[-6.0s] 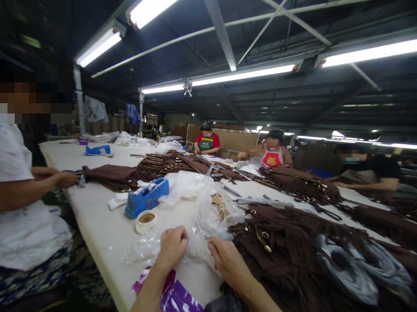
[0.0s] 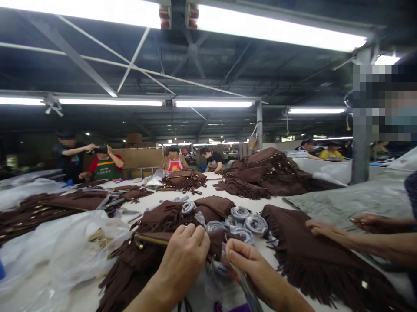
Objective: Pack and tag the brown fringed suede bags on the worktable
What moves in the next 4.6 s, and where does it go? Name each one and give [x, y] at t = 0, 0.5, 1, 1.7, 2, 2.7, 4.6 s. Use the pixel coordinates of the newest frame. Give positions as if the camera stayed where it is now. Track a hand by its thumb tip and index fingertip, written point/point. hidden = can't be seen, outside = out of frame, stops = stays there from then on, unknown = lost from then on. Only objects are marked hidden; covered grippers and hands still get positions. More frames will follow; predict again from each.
brown fringed suede bag: [176, 249] [162, 292] outside [169, 296] [171, 291] [163, 290] [160, 286]
left hand: [206, 242]/[208, 241] [199, 308]/[208, 301] outside outside [172, 282]/[170, 295] [193, 303]/[208, 299] [198, 283]/[205, 286]
right hand: [227, 249]/[233, 262] [222, 295]/[230, 304] outside [235, 300]/outside outside [205, 294]/[217, 306] [211, 294]/[204, 291]

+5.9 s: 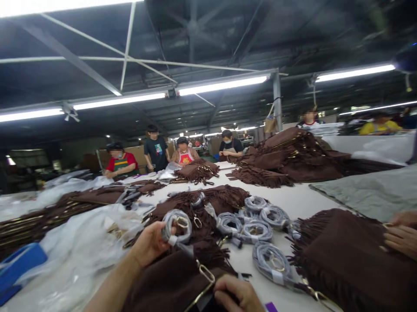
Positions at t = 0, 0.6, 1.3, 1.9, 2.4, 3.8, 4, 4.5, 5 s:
brown fringed suede bag: [173, 282] [168, 292] [164, 288] [164, 290] [160, 298] [153, 304] [154, 307] [155, 308] [157, 304]
coiled plastic-wrapped strap with gold clasps: [177, 228] [167, 249] [179, 255] [179, 258] [182, 260] [187, 268] stops
left hand: [171, 226]/[174, 233] [183, 254]/[187, 261] [201, 256]/[208, 257] [201, 262]/[208, 266] [216, 263]/[219, 277] [223, 283]/[226, 301] [226, 286]/[227, 311] [227, 291]/outside [227, 295]/outside
right hand: [216, 295]/[216, 303] [213, 286]/[218, 303] [215, 279]/[221, 297] [216, 280]/[221, 297] [215, 277]/[220, 294] [236, 285]/[230, 292] [234, 292]/[233, 307] [232, 292]/[233, 310] [232, 297]/outside

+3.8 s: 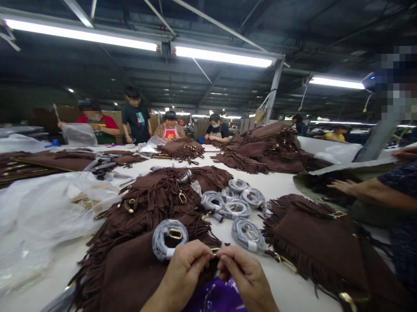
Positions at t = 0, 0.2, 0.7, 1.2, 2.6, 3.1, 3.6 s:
brown fringed suede bag: [134, 277] [134, 280] [136, 280] [137, 277] [159, 264] [154, 257] [152, 258]
coiled plastic-wrapped strap with gold clasps: [170, 240] [170, 240] [170, 240] [170, 241] hidden hidden [175, 293]
left hand: [210, 254]/[211, 268] [213, 257]/[212, 278] [213, 260]/[208, 281] [211, 263]/[210, 282] [164, 265]/[168, 276] [154, 273]/[159, 281] [137, 282]/[153, 264]
right hand: [223, 255]/[215, 261] [220, 262]/[217, 274] [218, 261]/[216, 276] [217, 265]/[217, 282] unknown

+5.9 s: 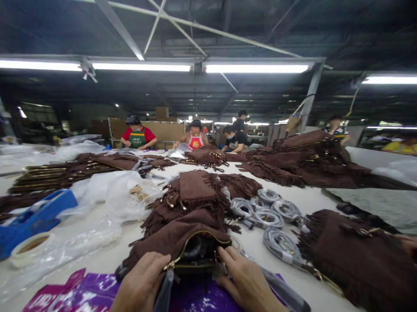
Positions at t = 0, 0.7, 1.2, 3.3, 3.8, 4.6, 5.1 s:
brown fringed suede bag: [182, 244] [184, 243] [184, 251] hidden hidden [208, 270] [208, 270]
brown paper hang tag with string: hidden hidden hidden hidden [136, 192] [205, 271] [261, 309]
right hand: [227, 276]/[217, 253] [211, 250]/[206, 251] [187, 258]/[173, 259] unknown

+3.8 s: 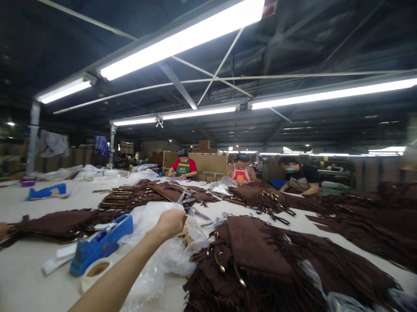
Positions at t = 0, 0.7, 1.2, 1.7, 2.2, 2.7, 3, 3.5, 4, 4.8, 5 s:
brown paper hang tag with string: [184, 233] outside hidden hidden hidden hidden hidden outside outside outside outside
left hand: [185, 223]/[187, 225] outside unknown

